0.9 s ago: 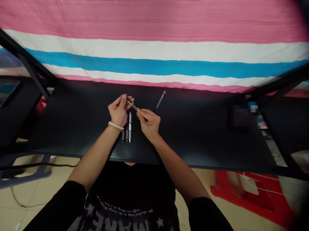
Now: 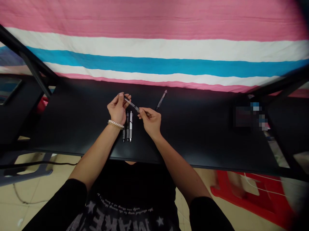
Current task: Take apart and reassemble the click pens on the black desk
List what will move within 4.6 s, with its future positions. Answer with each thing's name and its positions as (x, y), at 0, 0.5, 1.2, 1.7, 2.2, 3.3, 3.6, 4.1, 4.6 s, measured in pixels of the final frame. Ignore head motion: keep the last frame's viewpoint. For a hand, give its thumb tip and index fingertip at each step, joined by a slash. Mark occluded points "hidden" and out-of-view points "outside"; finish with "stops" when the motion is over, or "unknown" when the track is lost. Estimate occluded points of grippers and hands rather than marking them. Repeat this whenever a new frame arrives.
black and clear click pen: (133, 105) (135, 106) (132, 107) (132, 107) (129, 109) (154, 104) stops
white click pen: (131, 126) (131, 126) (131, 126) (131, 126) (131, 126) (131, 127) (131, 126) (133, 124) (134, 117)
left hand: (122, 93)/(124, 93) (124, 93)/(126, 94) (120, 92)/(123, 93) (121, 91)/(124, 92) (119, 90)/(123, 93) (125, 97)/(122, 99) (125, 97)/(122, 99) (125, 96)/(123, 99) (142, 103)/(142, 103)
right hand: (140, 109)/(137, 108) (141, 109)/(139, 110) (137, 111)/(136, 112) (137, 111)/(135, 117) (134, 114)/(134, 117) (127, 126)/(127, 123) (131, 125)/(129, 124) (133, 122)/(132, 120) (134, 115)/(137, 113)

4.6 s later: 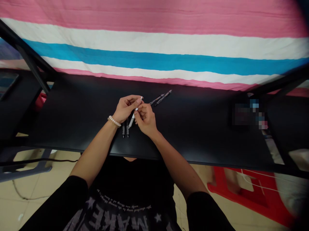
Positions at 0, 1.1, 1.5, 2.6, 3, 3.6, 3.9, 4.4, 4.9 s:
white click pen: (135, 113) (136, 105) stops
left hand: (142, 100)/(143, 99) (137, 94)/(137, 94) stops

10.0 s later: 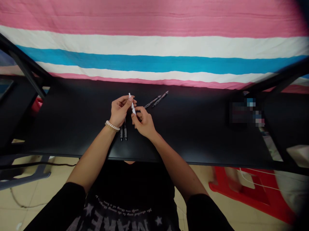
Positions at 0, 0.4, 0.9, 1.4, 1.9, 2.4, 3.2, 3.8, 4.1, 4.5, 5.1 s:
white click pen: (133, 108) (133, 108) (131, 107) (132, 105) (131, 106) (163, 96) (178, 96) (178, 96) (178, 96) (168, 101) (166, 100)
left hand: (134, 98)/(134, 97) (134, 98)/(134, 97) (129, 95)/(129, 95) (129, 94)/(131, 94) (129, 95)/(130, 94) (116, 90)/(121, 89) (105, 92)/(106, 94) (107, 93)/(107, 95) stops
right hand: (131, 114)/(133, 112) (132, 114)/(132, 112) (131, 113)/(130, 112) (132, 111)/(130, 114) (132, 112)/(130, 115) (160, 100)/(155, 102) (177, 95)/(171, 98) (176, 95)/(171, 98) (174, 95)/(170, 99) (161, 98)/(160, 99) (161, 101)/(179, 90)

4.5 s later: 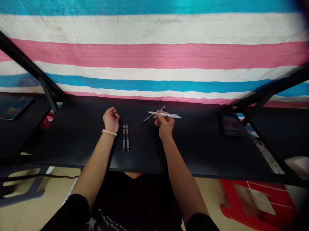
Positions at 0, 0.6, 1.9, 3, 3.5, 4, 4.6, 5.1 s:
black and clear click pen: (127, 137) (127, 137) (127, 137) (127, 137) (127, 137) (132, 138) (135, 125) (131, 121)
left hand: (114, 108)/(113, 110) (114, 108)/(113, 110) (114, 108)/(113, 111) (116, 109)/(114, 111) (116, 109)/(115, 111) (119, 109)/(118, 111) (134, 113)/(135, 111) (128, 109)/(127, 107)
right hand: (158, 113)/(158, 113) (159, 115)/(174, 106) (163, 117)/(163, 114) (158, 116)/(159, 115) (134, 134)/(133, 130) (128, 140)/(130, 140) (134, 126)/(136, 123) (134, 126)/(129, 126)

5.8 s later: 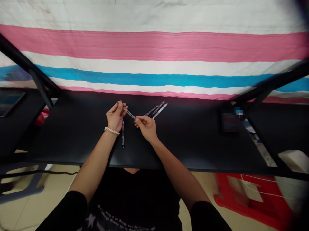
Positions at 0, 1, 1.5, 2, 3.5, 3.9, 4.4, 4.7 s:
black and clear click pen: (130, 114) (131, 116) (132, 115) (133, 116) (126, 119) (132, 112) (167, 114) (165, 114)
left hand: (122, 102)/(122, 102) (111, 101)/(112, 104) (122, 103)/(121, 103) (124, 103)/(123, 103) (114, 101)/(119, 108) (118, 99)/(123, 102) (131, 118)/(129, 114) (128, 121)/(131, 116)
right hand: (135, 119)/(135, 118) (135, 120)/(135, 119) (137, 120)/(136, 119) (137, 119)/(136, 121) (131, 124)/(132, 129) (138, 119)/(136, 123) (161, 116)/(166, 110) (155, 117)/(161, 111)

